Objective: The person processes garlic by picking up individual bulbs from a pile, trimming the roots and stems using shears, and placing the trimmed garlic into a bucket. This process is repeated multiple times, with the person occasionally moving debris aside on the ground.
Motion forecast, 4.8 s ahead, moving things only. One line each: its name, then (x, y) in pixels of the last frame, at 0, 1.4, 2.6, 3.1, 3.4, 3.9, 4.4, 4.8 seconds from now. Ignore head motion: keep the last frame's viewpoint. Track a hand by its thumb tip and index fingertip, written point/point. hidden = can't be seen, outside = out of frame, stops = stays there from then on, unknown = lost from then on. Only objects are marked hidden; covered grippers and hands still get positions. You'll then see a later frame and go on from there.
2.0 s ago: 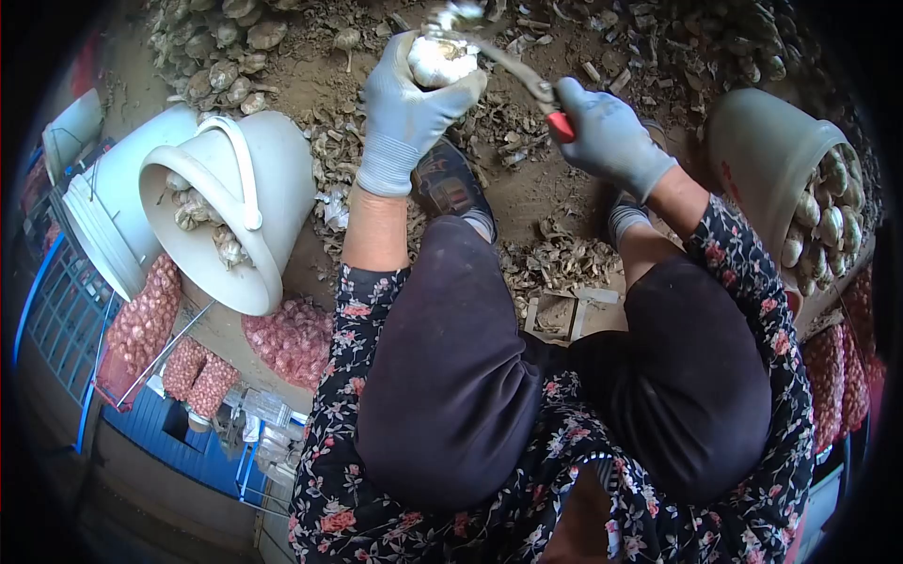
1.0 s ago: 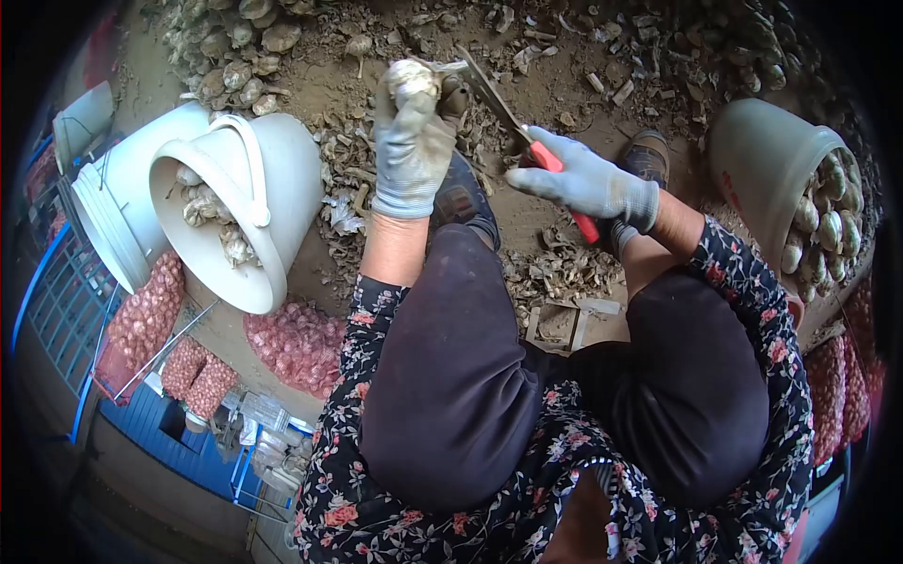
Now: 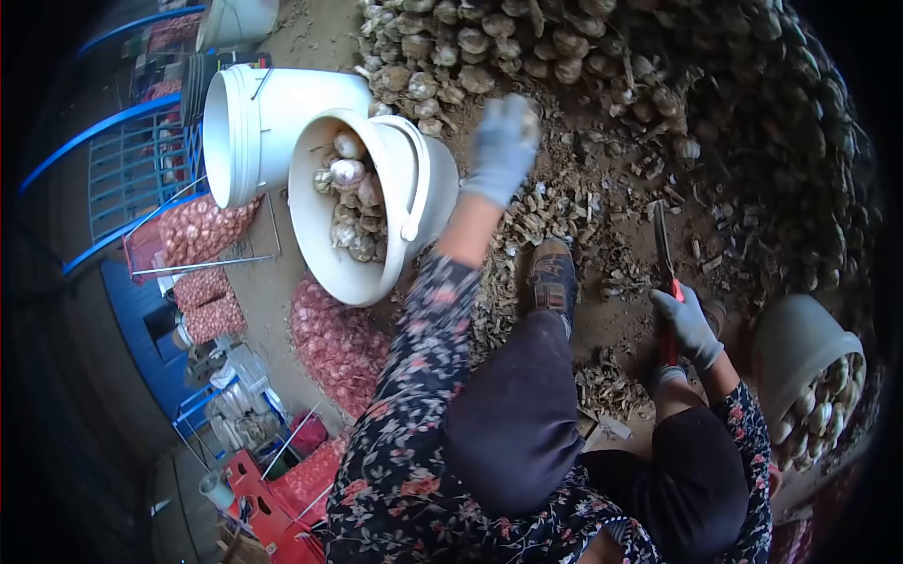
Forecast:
red-handled shears: (669, 275) (659, 272) (669, 271) (663, 270) (667, 263) (663, 270) (687, 276) (684, 267)
garlic bulb: hidden (589, 136) (585, 212) (613, 206) (623, 203) (620, 215) (347, 208) hidden
left hand: (531, 124)/(518, 114) (599, 153)/(586, 108) (581, 216)/(603, 189) (617, 240)/(615, 185) (635, 247)/(627, 183) (633, 250)/(635, 195) (352, 200)/(295, 203) (618, 130)/(593, 103)
right hand: (652, 291)/(657, 300) (650, 298)/(664, 289) (658, 296)/(671, 295) (657, 297)/(674, 277) (658, 289)/(681, 270) (659, 294)/(676, 278) (679, 294)/(687, 275) (673, 289)/(685, 276)

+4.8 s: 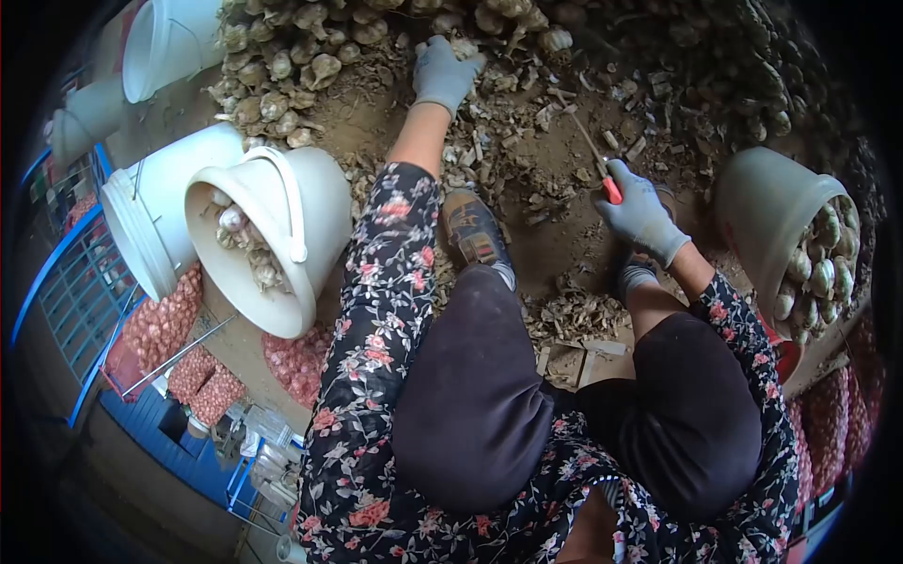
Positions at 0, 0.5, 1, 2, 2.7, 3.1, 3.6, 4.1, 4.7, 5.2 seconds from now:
red-handled shears: (601, 166) (569, 144) (589, 173) (607, 166) (628, 157) (626, 168) (614, 170) (605, 181) (592, 177) (605, 183)
garlic bulb: (460, 49) (498, 101) (487, 113) (218, 285) hidden hidden hidden hidden hidden hidden
garlic bulb: (555, 41) (555, 41) (555, 41) (555, 41) (548, 83) (542, 83) (549, 102) (517, 102) (535, 124) (506, 151)
left hand: (475, 57)/(439, 43) (511, 119)/(492, 83) (493, 145)/(473, 85) (238, 242)/(230, 236) (557, 105)/(541, 71) (551, 100)/(540, 65) (570, 128)/(546, 89) (540, 126)/(532, 90) (563, 157)/(552, 118) (518, 166)/(508, 135)
right hand: (596, 195)/(607, 176) (568, 180)/(583, 153) (583, 209)/(599, 182) (606, 196)/(619, 184) (623, 187)/(636, 182) (622, 202)/(637, 188) (609, 201)/(625, 184) (593, 219)/(604, 187) (594, 211)/(606, 187) (600, 216)/(612, 201)

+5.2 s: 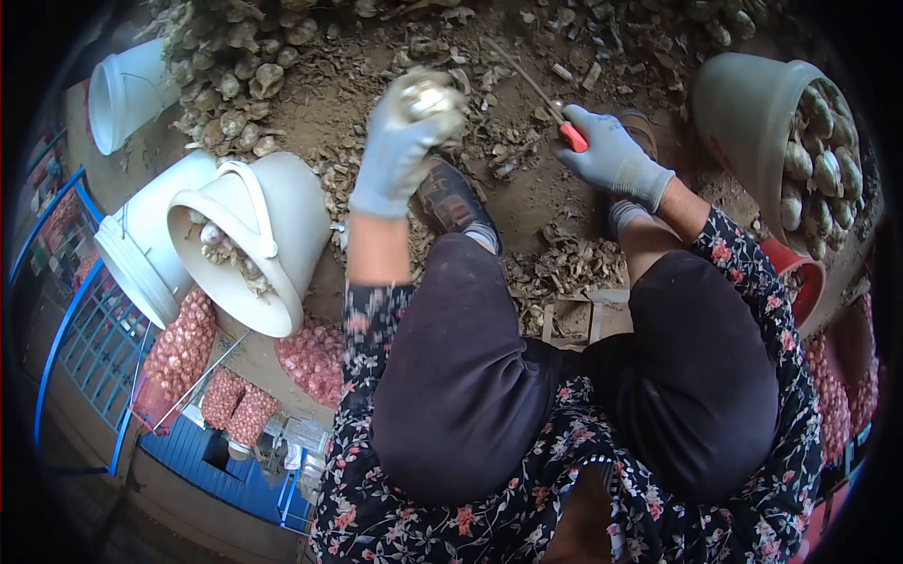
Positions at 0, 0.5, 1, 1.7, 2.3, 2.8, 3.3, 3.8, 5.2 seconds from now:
red-handled shears: (557, 113) (569, 102) (572, 90) (570, 99) (584, 95) (556, 94) (546, 106) (581, 116) (538, 55)
garlic bulb: hidden hidden (462, 14) (466, 30) (446, 34) (457, 56) (467, 68) (441, 73) hidden
garlic bulb: hidden hidden hidden hidden outside outside hidden hidden (472, 8)
left hand: (440, 110)/(428, 84) (418, 16)/(403, 10) (484, 27)/(447, 19) (520, 46)/(481, 20) (503, 57)/(466, 15) (490, 83)/(459, 31) (494, 88)/(459, 48) (449, 78)/(452, 56) (491, 30)/(448, 24)
right hand: (560, 149)/(571, 131) (567, 127)/(567, 101) (570, 126)/(576, 114) (578, 143)/(588, 116) (597, 134)/(600, 93) (572, 126)/(578, 91) (556, 139)/(564, 103) (576, 153)/(592, 141) (531, 88)/(557, 69)

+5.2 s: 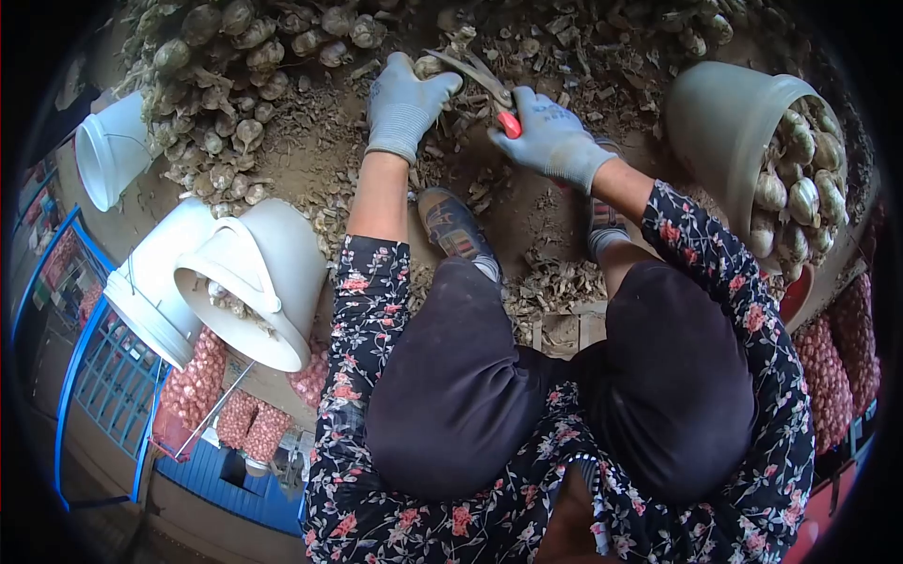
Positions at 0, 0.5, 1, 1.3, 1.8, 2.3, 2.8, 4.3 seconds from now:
red-handled shears: (502, 97) (523, 141) (517, 135) (506, 138) (521, 153) (523, 164) (536, 164) (531, 134)
garlic bulb: (429, 68) (378, 114) (389, 106) (403, 129) (409, 159) (428, 173) (368, 234) hidden
left hand: (453, 77)/(412, 71) (377, 132)/(359, 88) (413, 113)/(381, 109) (419, 136)/(379, 100) (447, 162)/(420, 118) (449, 178)/(438, 130) (408, 215)/(384, 165) (357, 56)/(327, 53)
right hand: (496, 135)/(523, 108) (526, 171)/(541, 157) (519, 171)/(535, 152) (523, 164)/(529, 135) (531, 180)/(538, 147) (536, 190)/(539, 162) (538, 198)/(542, 170) (522, 169)/(515, 163)

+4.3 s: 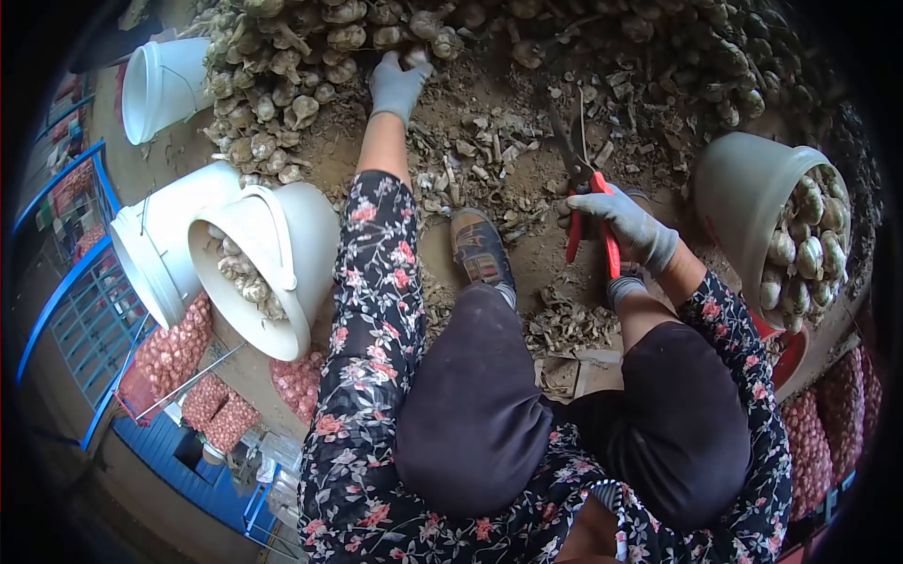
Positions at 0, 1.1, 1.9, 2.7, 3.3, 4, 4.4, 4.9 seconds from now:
red-handled shears: (583, 169) (567, 178) (558, 183) (581, 160) (569, 174) (551, 190) (543, 184) (565, 198)
garlic bulb: (415, 58) (453, 152) (250, 278) hidden hidden hidden hidden hidden
garlic bulb: (446, 44) (446, 44) (446, 44) (476, 104) (468, 143) (434, 150) (468, 150) (476, 202)
left hand: (429, 64)/(400, 55) (469, 162)/(462, 133) (250, 259)/(257, 233) (485, 117)/(470, 93) (473, 154)/(459, 127) (463, 164)/(432, 135) (491, 175)/(456, 132) (475, 215)/(472, 186)
right hand: (570, 199)/(562, 194) (566, 209)/(581, 192) (546, 218)/(564, 211) (577, 197)/(591, 174) (562, 205)/(577, 192) (559, 218)/(570, 198) (550, 214)/(563, 182) (575, 227)/(584, 212)

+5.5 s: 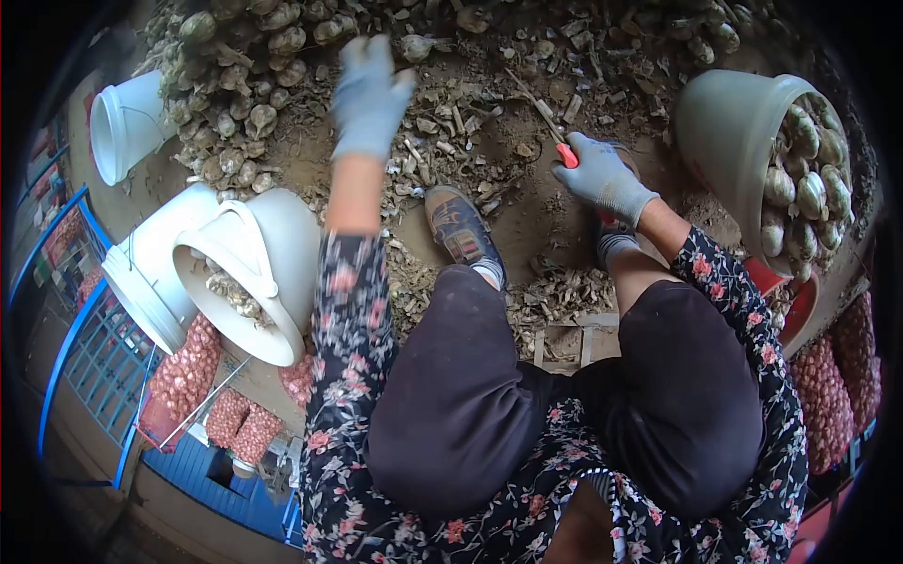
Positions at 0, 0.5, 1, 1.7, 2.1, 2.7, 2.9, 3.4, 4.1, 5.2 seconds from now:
red-handled shears: (555, 133) (521, 126) (545, 121) (529, 130) (563, 81) (569, 85) (559, 116) (534, 120) (556, 135) (462, 115)
garlic bulb: (415, 48) (446, 81) (445, 95) (446, 110) hidden hidden hidden hidden hidden hidden
garlic bulb: (473, 20) (473, 20) (473, 20) (473, 20) (473, 20) (464, 18) (440, 37) (450, 91) (221, 281) hidden
left hand: (394, 76)/(372, 45) (463, 97)/(437, 67) (452, 109)/(424, 69) (466, 124)/(449, 93) (444, 63)/(441, 63) (481, 34)/(452, 12) (451, 51)/(440, 25) (476, 116)/(451, 72) (241, 268)/(228, 253) (375, 123)/(346, 88)
right hand: (555, 166)/(571, 153) (512, 162)/(529, 138) (548, 160)/(562, 140) (548, 163)/(554, 129) (546, 108)/(568, 103) (559, 111)/(574, 118) (551, 148)/(566, 128) (540, 151)/(553, 116) (560, 165)/(569, 145) (478, 143)/(485, 109)

